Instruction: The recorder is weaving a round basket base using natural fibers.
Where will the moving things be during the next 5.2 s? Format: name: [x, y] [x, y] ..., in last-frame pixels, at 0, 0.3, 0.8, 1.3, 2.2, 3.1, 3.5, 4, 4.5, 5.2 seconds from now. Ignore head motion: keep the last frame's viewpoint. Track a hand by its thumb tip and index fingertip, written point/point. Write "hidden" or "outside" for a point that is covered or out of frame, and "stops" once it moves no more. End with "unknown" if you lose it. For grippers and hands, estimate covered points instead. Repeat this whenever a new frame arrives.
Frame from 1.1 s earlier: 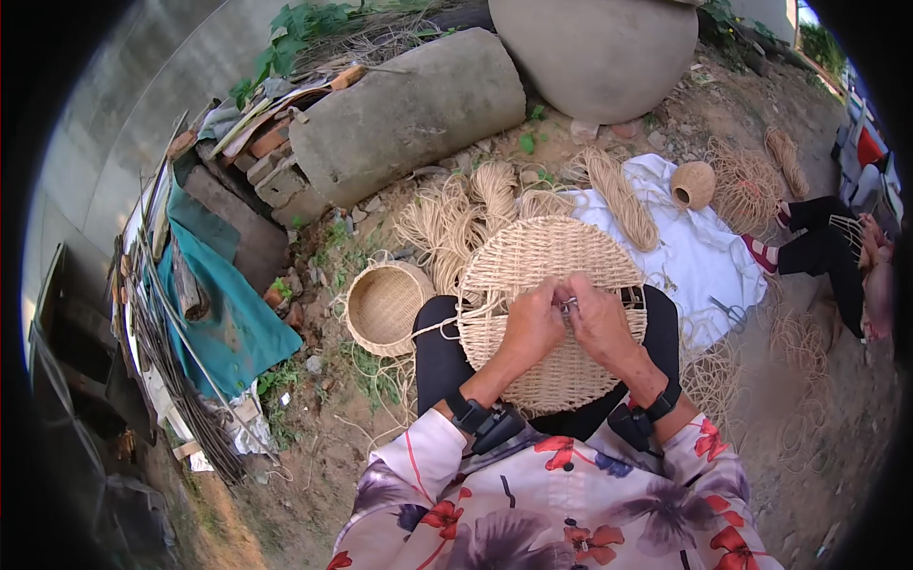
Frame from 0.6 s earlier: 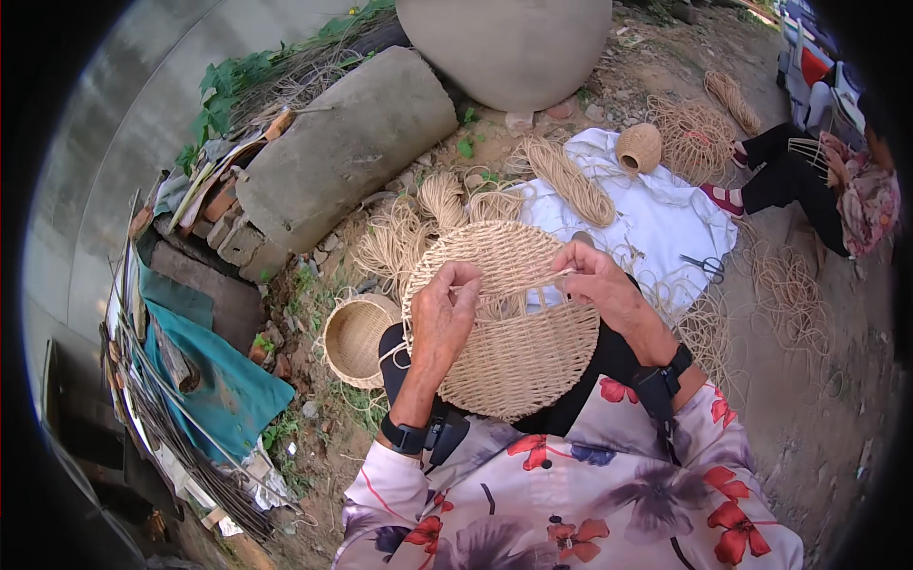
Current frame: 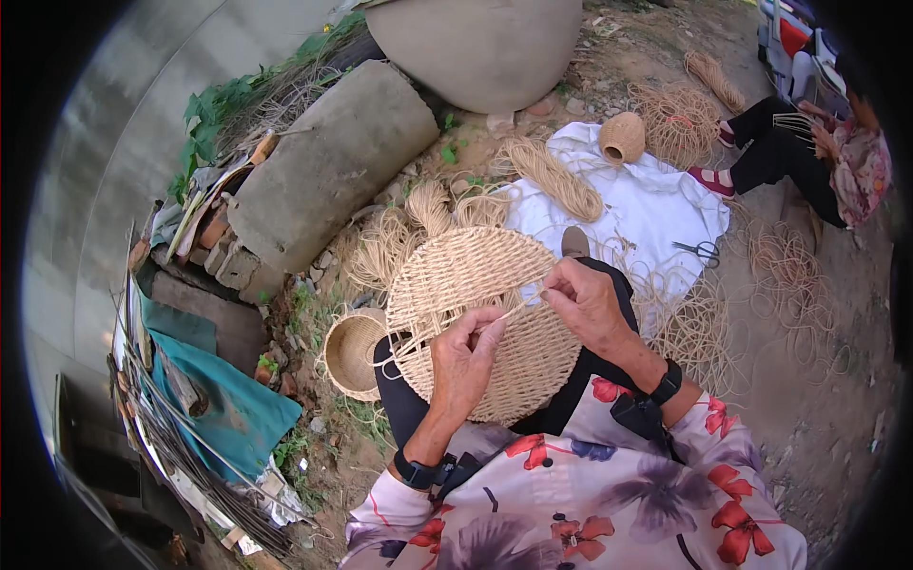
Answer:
fiber weaving strand: [519, 306] [493, 320] [495, 309] [496, 302] [564, 263] [563, 283] [593, 280] [596, 281] [600, 281] [581, 281]
left hand: [498, 325]/[500, 318] [477, 331]/[479, 329] [476, 317]/[479, 314] [474, 318]/[476, 314] [543, 273]/[545, 272] [546, 288]/[549, 278] [570, 322]/[577, 287] [526, 385]/[530, 375] [466, 369]/[466, 360] [469, 343]/[467, 325]
right hand: [548, 291]/[552, 286] [510, 311]/[517, 306] [535, 302]/[531, 293] [528, 303]/[530, 294] [586, 259]/[589, 255] [569, 296]/[574, 290] [613, 278]/[613, 275] [635, 267]/[639, 267] [646, 267]/[649, 270] [509, 328]/[499, 320]

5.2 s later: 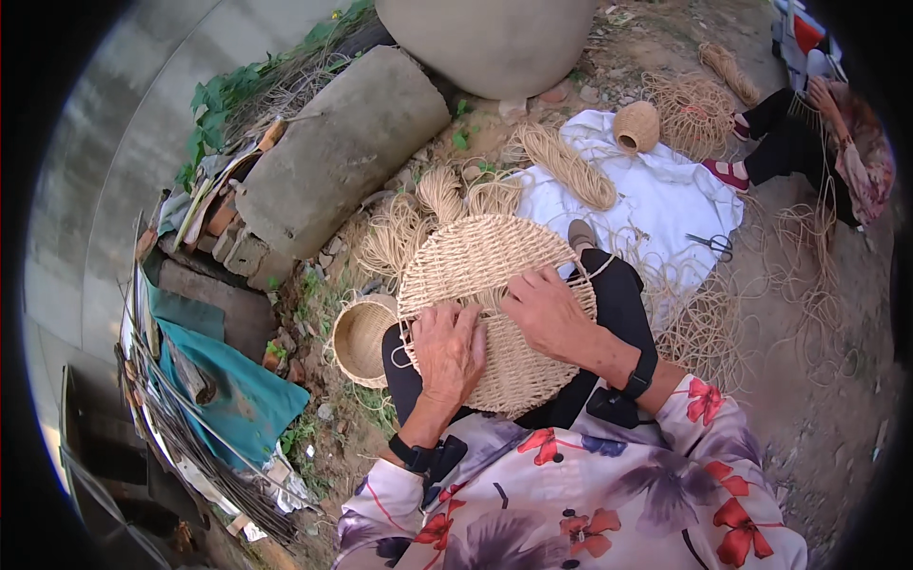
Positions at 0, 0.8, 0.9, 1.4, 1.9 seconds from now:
fiber weaving strand: [596, 271] [588, 276] [587, 276] [599, 242] [600, 274]
left hand: [481, 330]/[479, 311] [566, 300]/[569, 284] [566, 299]/[567, 284] [549, 277]/[543, 276] [561, 277]/[561, 272]
right hand: [522, 316]/[512, 308] [604, 275]/[606, 280] [603, 271]/[605, 278] [609, 295]/[613, 292] [575, 306]/[577, 282]

